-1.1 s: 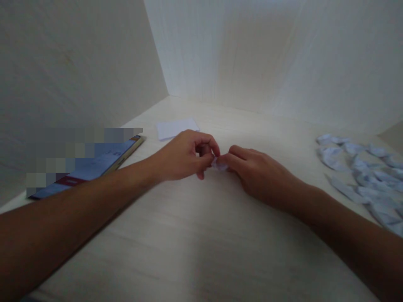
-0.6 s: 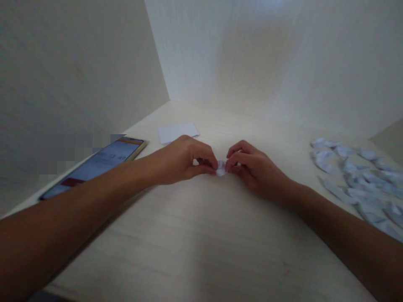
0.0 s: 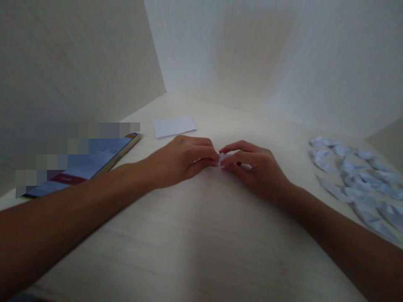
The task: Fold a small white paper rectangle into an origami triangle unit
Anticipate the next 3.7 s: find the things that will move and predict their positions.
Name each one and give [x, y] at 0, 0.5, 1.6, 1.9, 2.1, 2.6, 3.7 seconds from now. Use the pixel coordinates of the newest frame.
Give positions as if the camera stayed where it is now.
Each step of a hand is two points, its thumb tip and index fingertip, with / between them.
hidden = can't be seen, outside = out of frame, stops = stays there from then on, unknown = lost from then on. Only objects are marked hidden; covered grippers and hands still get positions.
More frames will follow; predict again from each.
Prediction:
small folded white paper: [222, 159] [221, 165] [221, 163] [219, 166] [220, 167] [218, 167] [220, 164]
left hand: [215, 162]/[217, 169] [213, 166]/[218, 173] [213, 166]/[214, 170] [213, 168]/[214, 174] [211, 168]/[212, 177] [213, 169]/[212, 175] [220, 171]/[216, 170]

